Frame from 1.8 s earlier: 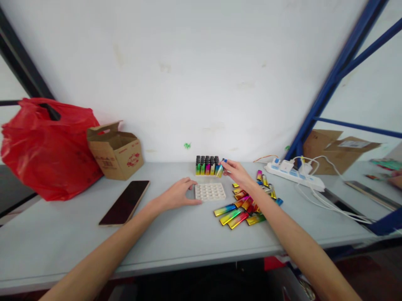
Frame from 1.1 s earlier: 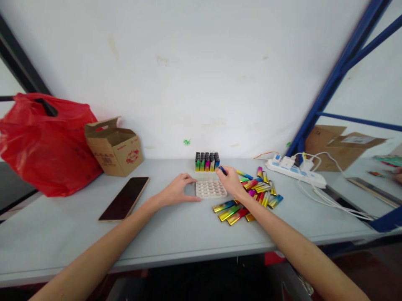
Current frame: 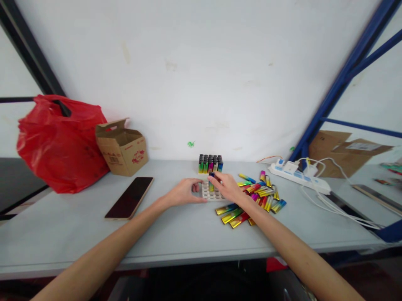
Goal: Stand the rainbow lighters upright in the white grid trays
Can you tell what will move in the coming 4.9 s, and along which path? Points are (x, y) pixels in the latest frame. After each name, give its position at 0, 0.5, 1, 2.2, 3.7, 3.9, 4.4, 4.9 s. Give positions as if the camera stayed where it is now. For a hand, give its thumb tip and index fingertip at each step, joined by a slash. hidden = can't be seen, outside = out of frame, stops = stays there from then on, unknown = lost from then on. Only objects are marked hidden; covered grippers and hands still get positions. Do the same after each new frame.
blue and gold lighter: (212, 182) (208, 179) (202, 176) stops
blue and gold lighter: (247, 178) (247, 178) hidden (232, 174) (205, 180) stops
left hand: (208, 201)/(205, 186) (207, 203)/(206, 190) (203, 198)/(199, 188) (205, 201)/(200, 189) (205, 201)/(200, 190) (205, 201)/(199, 190) stops
right hand: (208, 177)/(215, 185) (205, 180)/(208, 183) (233, 172)/(230, 170) (227, 163)/(224, 170) (203, 182)/(206, 181) (202, 183)/(205, 182) (216, 182)/(217, 186) (269, 220)/(261, 211)

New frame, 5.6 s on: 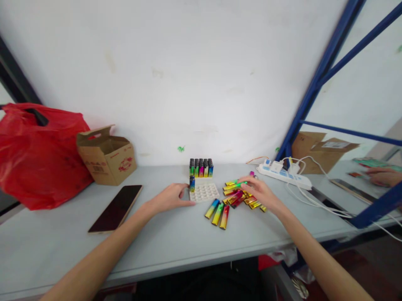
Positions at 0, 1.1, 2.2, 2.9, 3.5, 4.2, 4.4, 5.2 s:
green and gold lighter: hidden (215, 175) (200, 187) (194, 189) stops
green and gold lighter: (232, 182) (232, 182) (232, 182) (232, 182) (231, 182) (227, 169) (228, 167) (217, 176)
right hand: (242, 185)/(238, 184) (213, 169)/(217, 180) (197, 181)/(203, 186) (192, 185)/(198, 187) (236, 184)/(231, 181) (224, 166)/(226, 169) (226, 161)/(225, 167) (208, 174)/(217, 183)

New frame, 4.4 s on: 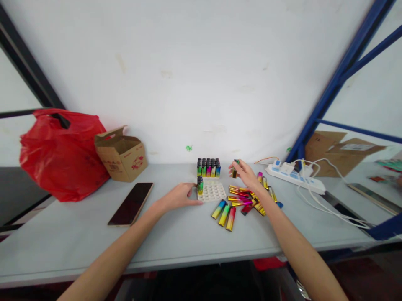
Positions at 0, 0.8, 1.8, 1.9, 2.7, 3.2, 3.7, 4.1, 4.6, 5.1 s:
green and gold lighter: (236, 169) (224, 177) (206, 190) (201, 192) stops
magenta and gold lighter: (259, 177) (259, 177) (259, 177) (259, 177) (259, 174) (241, 171) (230, 172) (225, 178) (210, 193) (203, 195)
right hand: (234, 162)/(232, 168) (216, 175)/(224, 183) (203, 191)/(209, 195) (200, 194)/(205, 194) (257, 173)/(259, 171) (243, 173)/(241, 171) (224, 168)/(225, 174) (218, 174)/(223, 183) (204, 186)/(211, 192) (201, 195)/(204, 194)

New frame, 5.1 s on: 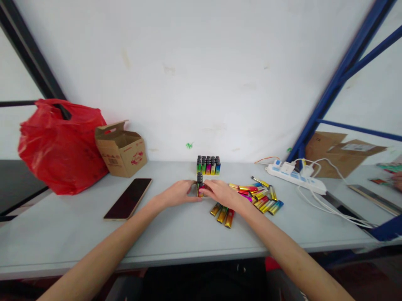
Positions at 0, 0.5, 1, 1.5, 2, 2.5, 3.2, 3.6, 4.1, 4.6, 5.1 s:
silver and gold lighter: (261, 181) (253, 173) (249, 168) (227, 170) (225, 172) (210, 178) (205, 179) (202, 178) stops
red and gold lighter: hidden hidden hidden hidden hidden hidden hidden (235, 186) (235, 186) (238, 181) (229, 171)
left hand: (203, 199)/(198, 190) (203, 199)/(196, 191) (203, 199)/(196, 191) (201, 199)/(195, 190) (194, 199)/(191, 192) (201, 200)/(194, 192) (202, 200)/(194, 193) (201, 199)/(194, 191) stops
right hand: (200, 191)/(203, 191) (241, 172)/(240, 170) (245, 169)/(245, 170) (222, 167)/(230, 178) (220, 170)/(226, 179) (209, 176)/(213, 182) (204, 181)/(206, 182) (241, 173)/(240, 171) (247, 190)/(245, 188) (241, 185)/(242, 184) (229, 165)/(228, 171)

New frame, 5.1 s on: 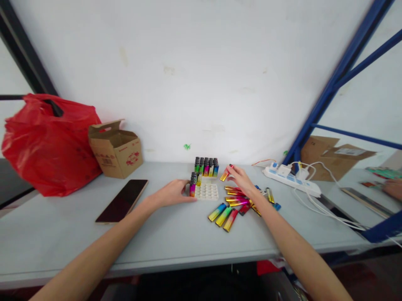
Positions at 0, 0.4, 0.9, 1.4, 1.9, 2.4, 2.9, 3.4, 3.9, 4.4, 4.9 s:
red and gold lighter: (227, 173) (226, 176) (227, 177) (219, 179) (205, 181) (200, 181) stops
silver and gold lighter: (270, 196) (270, 196) (270, 196) (270, 196) (270, 196) (270, 196) (270, 196) (270, 196) (263, 180) (219, 180) (224, 181)
right hand: (227, 167)/(226, 173) (224, 167)/(221, 172) (220, 174)/(227, 183) (213, 176)/(217, 182) (205, 180)/(206, 185) (199, 180)/(202, 181) (199, 186)/(204, 186) (267, 180)/(268, 178) (260, 178)/(260, 181) (210, 179)/(218, 187) (216, 178)/(223, 187)

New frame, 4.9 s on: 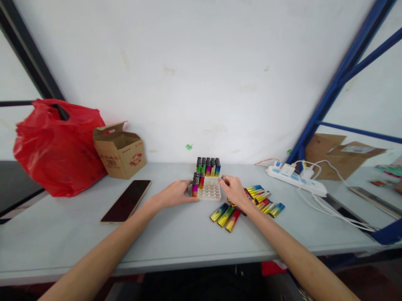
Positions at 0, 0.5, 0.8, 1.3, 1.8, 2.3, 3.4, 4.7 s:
silver and gold lighter: (225, 181) (212, 188) (205, 185) (201, 184) stops
red and gold lighter: (237, 189) (237, 189) (237, 189) (237, 189) (237, 189) (236, 176) (222, 186) (205, 188)
right hand: (218, 178)/(225, 187) (209, 182)/(214, 190) (204, 182)/(207, 187) (203, 187)/(208, 186) (237, 186)/(237, 187) (238, 180)/(237, 179) (218, 174)/(222, 190) (202, 185)/(203, 184)

